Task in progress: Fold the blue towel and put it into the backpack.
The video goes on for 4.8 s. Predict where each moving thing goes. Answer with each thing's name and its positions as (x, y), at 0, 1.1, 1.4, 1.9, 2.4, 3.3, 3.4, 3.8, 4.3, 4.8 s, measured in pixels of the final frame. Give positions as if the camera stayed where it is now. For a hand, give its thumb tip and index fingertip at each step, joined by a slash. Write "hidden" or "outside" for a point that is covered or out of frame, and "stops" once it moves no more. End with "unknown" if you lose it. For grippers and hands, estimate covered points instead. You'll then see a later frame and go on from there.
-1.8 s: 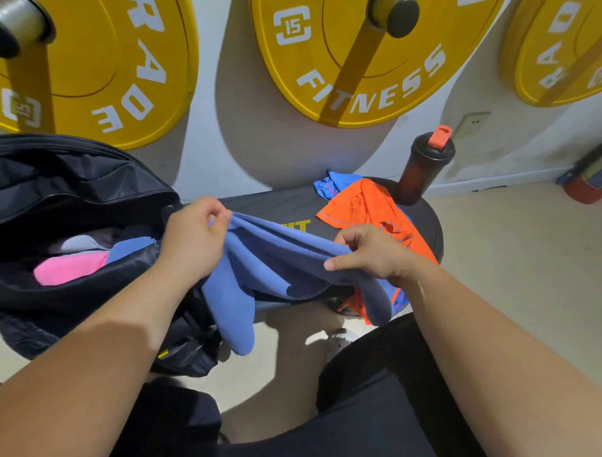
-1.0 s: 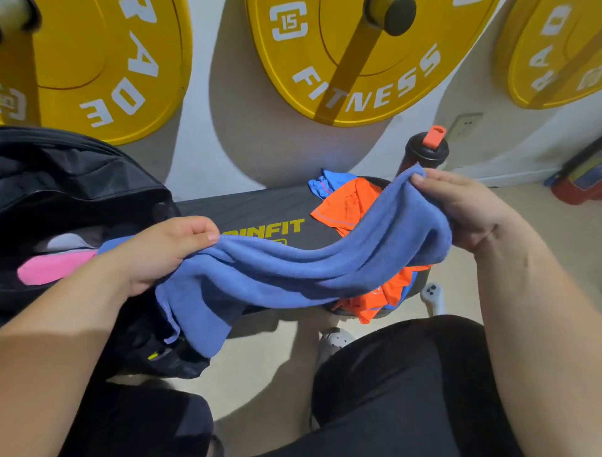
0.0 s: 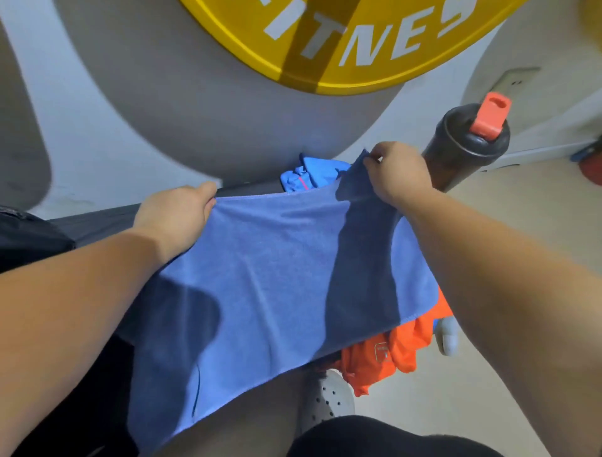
blue towel: (277, 283) (280, 283) (293, 279) (298, 276) (320, 269) (300, 285) (295, 289) (302, 288) (291, 300) (276, 296)
left hand: (212, 197)/(201, 202) (176, 311)/(166, 284) (156, 324)/(152, 300) (124, 319)/(140, 299) (209, 239)/(200, 213) (192, 341)/(170, 365) (182, 342)/(172, 374) (190, 366)/(182, 369) (156, 377)/(163, 337) (97, 412)/(108, 386)
right hand: (373, 154)/(371, 161) (295, 263)/(300, 219) (249, 289)/(252, 241) (247, 292)/(250, 242) (260, 277)/(257, 239) (231, 296)/(226, 263) (249, 285)/(231, 263) (272, 281)/(241, 256) (233, 276)/(203, 252) (154, 277)/(125, 247)

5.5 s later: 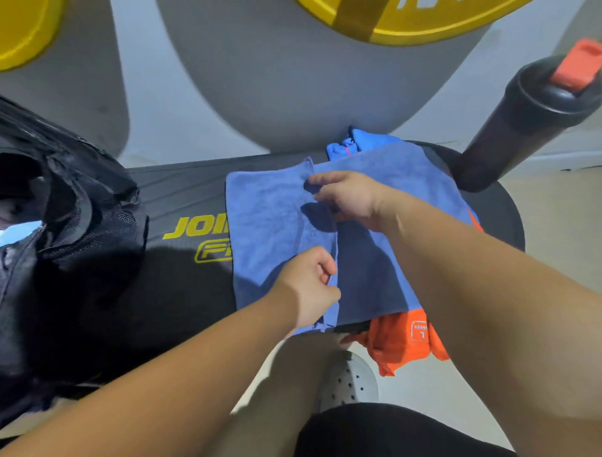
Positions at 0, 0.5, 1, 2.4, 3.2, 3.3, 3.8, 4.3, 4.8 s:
blue towel: (339, 240) (339, 229) (342, 247) (286, 252) (285, 252) (285, 253) (280, 253) (306, 243) (310, 242)
left hand: (326, 289)/(332, 276) (379, 275)/(369, 266) (262, 284)/(235, 300) (303, 345)/(288, 313) (274, 340)/(282, 318) (275, 339)/(281, 320) (285, 311)/(279, 320) (395, 301)/(385, 311) (393, 297)/(387, 306)
right hand: (320, 198)/(307, 186) (351, 178)/(344, 172) (274, 212)/(262, 200) (285, 212)/(287, 198) (282, 225)/(281, 195) (280, 227)/(281, 195) (281, 209)/(281, 194) (382, 176)/(370, 170) (390, 187)/(376, 167)

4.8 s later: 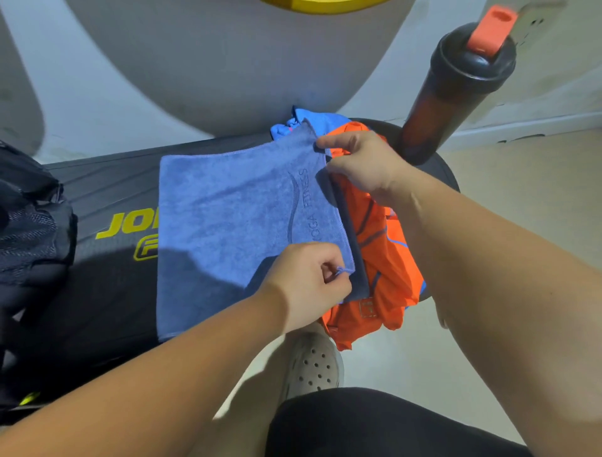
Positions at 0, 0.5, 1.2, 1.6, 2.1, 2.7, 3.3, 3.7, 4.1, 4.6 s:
blue towel: (254, 226) (259, 231) (261, 236) (264, 239) (266, 239) (264, 237) (255, 216) (247, 244) (244, 255) (245, 258)
left hand: (339, 273)/(333, 282) (325, 248)/(320, 257) (245, 206)/(226, 164) (223, 184)/(215, 154) (201, 169)/(187, 156) (187, 165)/(176, 158) (161, 136)/(159, 136) (160, 223)/(158, 220) (146, 287)/(160, 285) (181, 292)/(163, 307)
right hand: (333, 164)/(318, 145) (307, 187)/(309, 158) (269, 191)/(286, 153) (284, 169)/(295, 146) (308, 140)/(305, 134) (304, 142)/(302, 139) (305, 121)/(315, 117) (343, 212)/(339, 204) (350, 268)/(342, 263) (336, 285)/(347, 274)

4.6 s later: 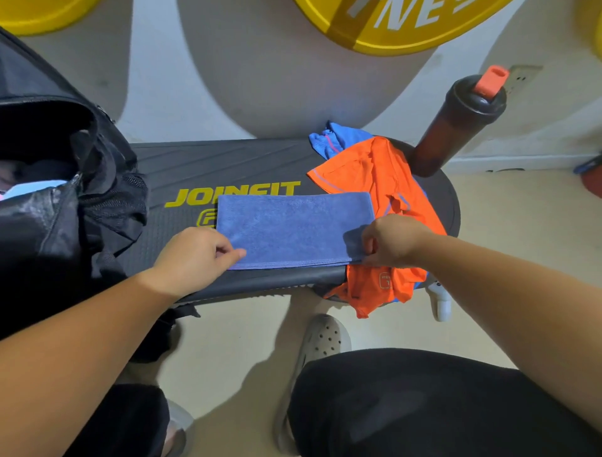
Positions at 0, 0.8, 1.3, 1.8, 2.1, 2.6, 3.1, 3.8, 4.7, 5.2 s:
blue towel: (293, 231) (292, 232) (288, 231) (289, 230) (280, 226) (267, 226) (295, 223) (294, 224) (293, 238) (294, 255)
left hand: (240, 253)/(226, 263) (264, 231)/(250, 198) (248, 228)/(235, 197) (243, 231)/(236, 194) (219, 224)/(217, 181) (233, 202)/(235, 155) (338, 234)/(327, 193) (292, 226)/(278, 194) (279, 236)/(253, 208) (278, 255)/(251, 235)
right hand: (363, 260)/(371, 253) (311, 220)/(326, 190) (280, 226)/(300, 196) (280, 226)/(300, 195) (267, 222)/(290, 193) (271, 200)/(276, 193) (359, 226)/(358, 217) (305, 231)/(309, 197) (313, 249)/(315, 219) (316, 252)/(303, 196)

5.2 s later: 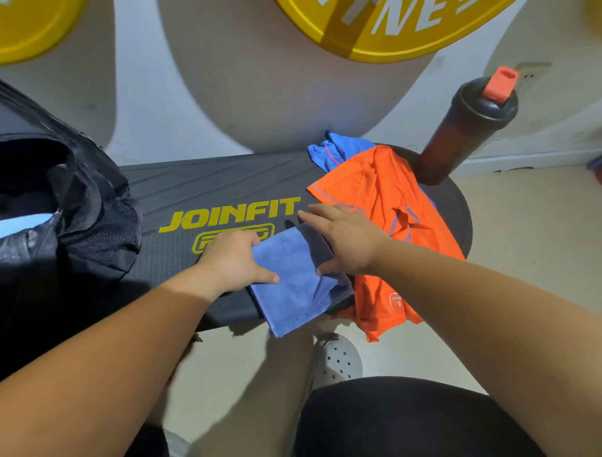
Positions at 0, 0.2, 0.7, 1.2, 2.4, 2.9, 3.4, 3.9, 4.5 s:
blue towel: (296, 278) (294, 276) (284, 256) (285, 250) (290, 266) (292, 269) (295, 267) (299, 268) (176, 284)
left hand: (279, 279)/(250, 259) (275, 278)/(254, 251) (276, 260)/(279, 221) (261, 240)/(259, 228) (276, 260)/(269, 243) (287, 273)/(275, 236) (288, 247)/(274, 220) (307, 270)/(291, 237) (196, 296)/(238, 245)
right hand: (319, 274)/(304, 214) (316, 274)/(296, 216) (304, 272)/(291, 214) (310, 250)/(304, 222) (306, 265)/(292, 234) (296, 231)/(295, 206) (298, 246)/(301, 211) (307, 267)/(301, 226) (229, 209)/(209, 173)

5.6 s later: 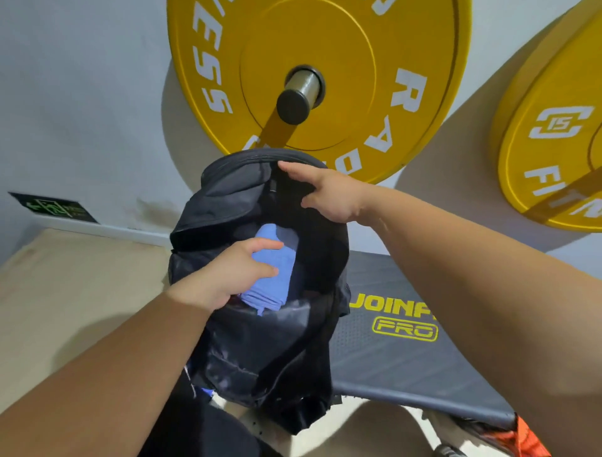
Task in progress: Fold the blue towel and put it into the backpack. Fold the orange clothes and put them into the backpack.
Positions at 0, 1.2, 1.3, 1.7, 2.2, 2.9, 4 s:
blue towel: (271, 267) (290, 296) (290, 297) (286, 299) (308, 288) hidden hidden
orange shirt: (522, 441) (522, 441) (522, 441) (522, 441) (522, 441) (578, 364) outside
left hand: (276, 269)/(284, 245) (303, 301)/(316, 275) (305, 299)/(317, 268) (302, 300)/(311, 266) (385, 330)/(372, 301) (518, 367)/(511, 330) (600, 365)/outside
right hand: (311, 202)/(282, 164) (334, 235)/(302, 190) (333, 238)/(303, 190) (338, 241)/(304, 198) (441, 305)/(407, 266) (558, 381)/(561, 374) outside

